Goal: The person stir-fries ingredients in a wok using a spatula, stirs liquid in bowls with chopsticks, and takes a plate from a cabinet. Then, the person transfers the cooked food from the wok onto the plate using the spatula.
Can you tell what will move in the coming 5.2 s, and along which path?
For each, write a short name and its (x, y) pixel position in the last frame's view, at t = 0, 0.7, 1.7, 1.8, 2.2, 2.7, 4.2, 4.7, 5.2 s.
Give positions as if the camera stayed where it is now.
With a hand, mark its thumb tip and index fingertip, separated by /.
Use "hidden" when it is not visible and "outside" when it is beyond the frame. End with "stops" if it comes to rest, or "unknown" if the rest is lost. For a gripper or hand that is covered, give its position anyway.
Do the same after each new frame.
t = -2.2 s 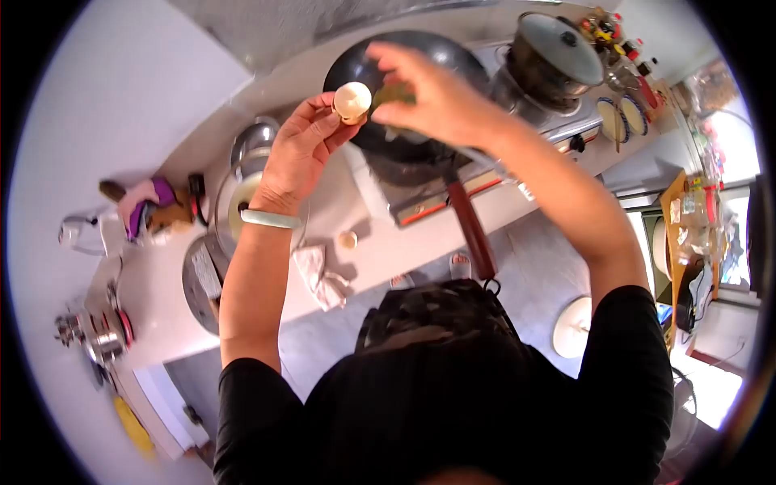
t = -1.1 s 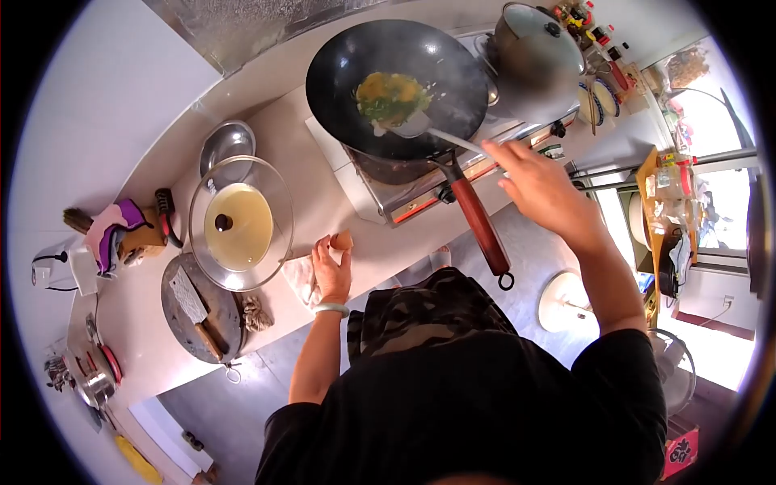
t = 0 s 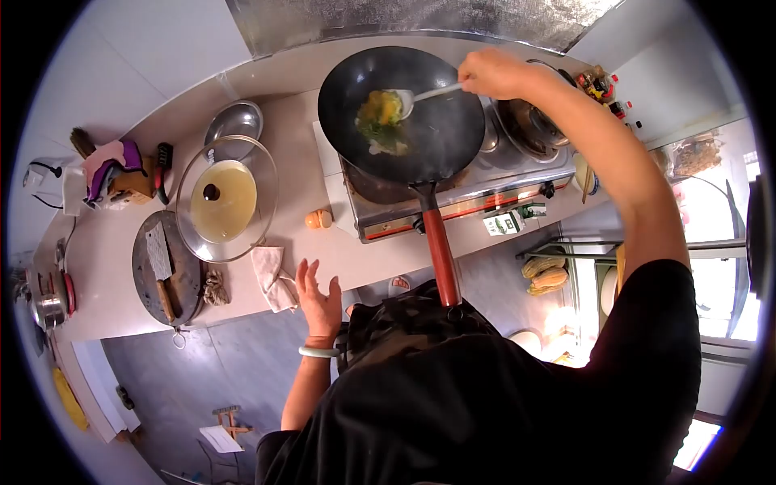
metal spatula: (428, 95) (477, 111) (429, 113) (437, 99) (444, 113) (422, 108) (455, 117) (451, 118) (471, 156)
left hand: (334, 281)/(316, 262) (332, 295)/(320, 279) (327, 298)/(316, 285) (325, 299)/(314, 287) (344, 291)/(336, 276) (344, 297)/(338, 285) (459, 273)/(454, 254) stops
right hand: (471, 84)/(470, 81) (524, 98)/(525, 97) (500, 117)/(496, 114) (509, 103)/(507, 97) (498, 98)/(503, 103) (486, 104)/(489, 104) (512, 133)/(506, 127) (501, 121)/(498, 116) (522, 170)/(517, 166)

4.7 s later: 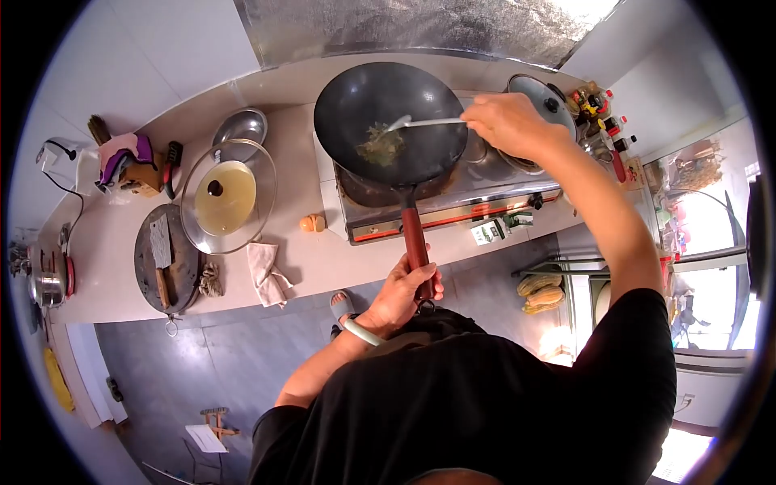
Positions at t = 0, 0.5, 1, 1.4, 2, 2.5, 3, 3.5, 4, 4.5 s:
metal spatula: (427, 122) (445, 157) (401, 98) (420, 135) (435, 137) (450, 110) (417, 109) (422, 119) (421, 106) (414, 113)
left hand: (433, 266)/(432, 250) (433, 264)/(430, 249) (433, 266)/(431, 250) (432, 265)/(432, 249) (434, 266)/(434, 249) (441, 261)/(431, 245) (420, 261)/(414, 246) stops
right hand: (474, 125)/(472, 121) (495, 170)/(490, 167) (445, 112)/(444, 111) (465, 150)/(462, 148) (480, 152)/(473, 150) (496, 110)/(493, 109) (450, 99)/(450, 104) (465, 97)/(470, 104) (467, 98)/(471, 104) (466, 116)/(465, 122)

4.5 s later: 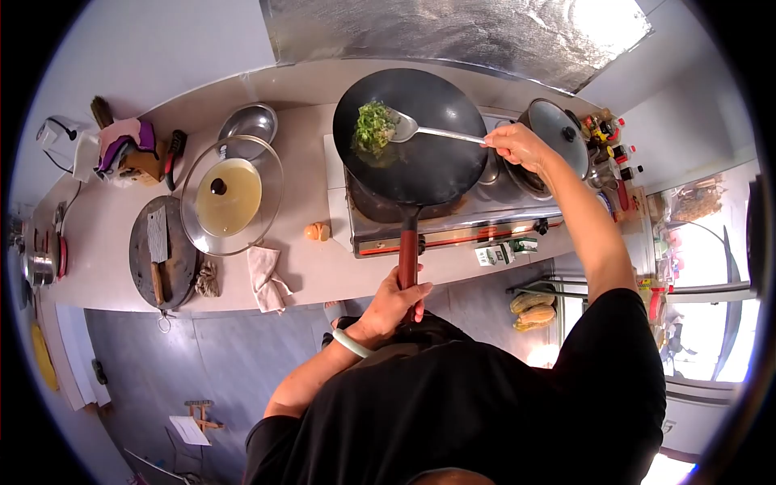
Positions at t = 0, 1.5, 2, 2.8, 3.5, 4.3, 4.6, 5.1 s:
black wok with wooden handle: (410, 138) (407, 140) (404, 136) (408, 138) (419, 142) (425, 145) stops
metal spatula: (435, 132) (446, 165) (422, 140) (449, 137) (468, 173) (475, 156) (476, 170) (430, 124)
right hand: (488, 141)/(486, 147) (512, 165)/(507, 169) (464, 158)/(461, 169) (514, 186)/(513, 175) (513, 197)/(513, 194) (521, 169)/(524, 170) (515, 185)/(514, 186) (473, 147)/(469, 143)

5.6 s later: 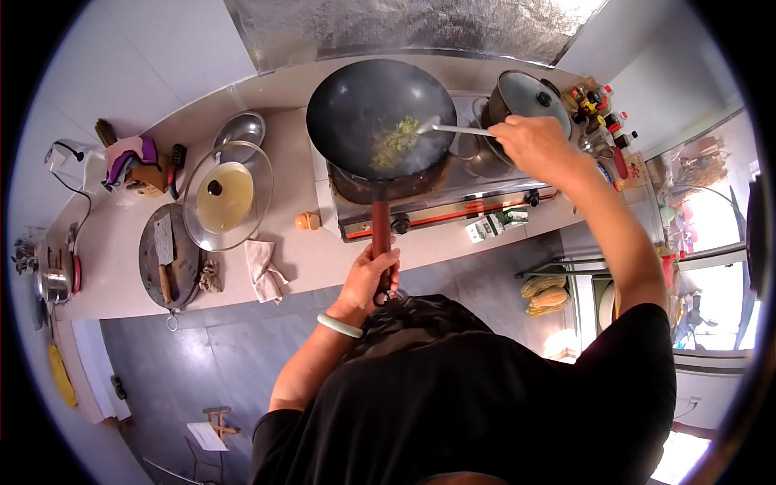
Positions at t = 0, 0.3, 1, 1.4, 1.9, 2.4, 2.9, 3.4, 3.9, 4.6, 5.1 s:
metal spatula: (452, 129) (404, 125) (406, 132) (393, 90) (451, 138) (379, 94) (455, 120) (396, 127) (401, 123) (390, 127) (426, 108)
right hand: (507, 140)/(503, 140) (447, 136)/(450, 137) (447, 143)/(448, 141) (441, 105)/(439, 103) (504, 139)/(494, 135) (427, 110)/(423, 108) (505, 114)/(503, 120) (438, 131)/(437, 140) (458, 146)/(457, 142) (429, 132)/(426, 137) (476, 130)/(472, 133)

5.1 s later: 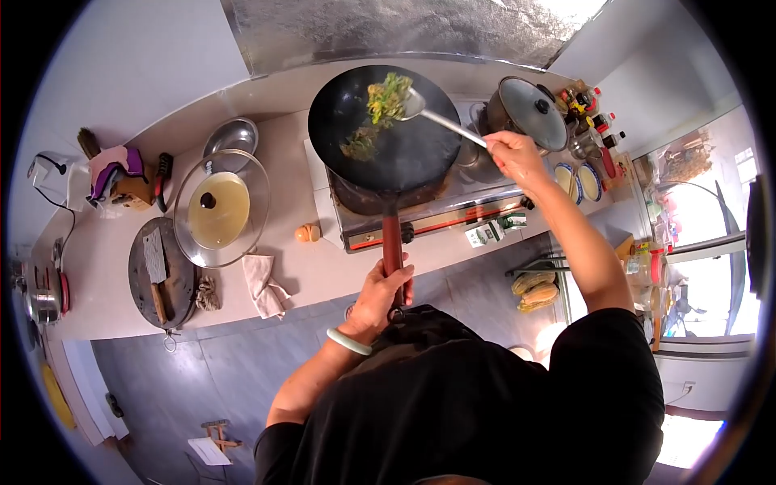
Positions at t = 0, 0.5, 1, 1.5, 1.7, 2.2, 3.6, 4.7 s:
metal spatula: (438, 119) (445, 122) (393, 113) (451, 140) (450, 161) (407, 135) (400, 122) (415, 111)
left hand: (412, 268)/(407, 259) (403, 272)/(405, 264) (374, 271)/(396, 272) (363, 294)/(371, 292) (358, 304)/(366, 300) (347, 311)/(355, 308) (360, 301)/(365, 299) (359, 310)/(364, 307)
right hand: (488, 143)/(482, 145) (502, 142)/(499, 136) (441, 105)/(440, 107) (512, 143)/(506, 142) (508, 144)/(502, 149) (447, 148)/(443, 151) (451, 107)/(451, 103) (461, 100)/(463, 108)

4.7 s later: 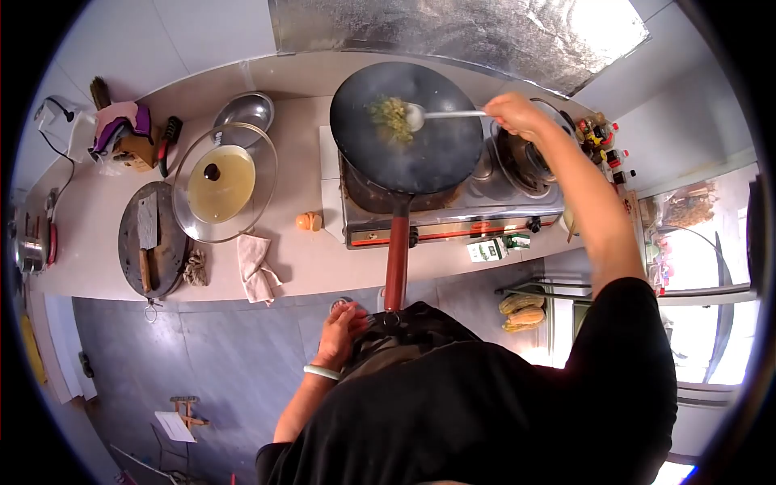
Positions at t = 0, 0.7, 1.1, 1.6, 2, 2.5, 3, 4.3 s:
black wok with wooden handle: (406, 130) (406, 130) (406, 130) (406, 130) (406, 130) (406, 130) (406, 130) (442, 139)
metal spatula: (441, 115) (476, 125) (413, 132) (447, 135) (444, 139) (442, 142) (483, 126) (436, 111)
left hand: (352, 308)/(357, 306) (342, 304)/(347, 302) (340, 312)/(345, 307) (346, 298)/(350, 298) (347, 301)/(352, 302) (392, 275)/(396, 279) (414, 242)/(398, 242) (405, 294)/(407, 277)
right hand: (490, 113)/(490, 121) (523, 125)/(524, 132) (460, 150)/(460, 162) (499, 166)/(504, 167) (495, 163)/(501, 167) (494, 167)/(499, 167) (544, 165)/(546, 163) (474, 99)/(470, 102)

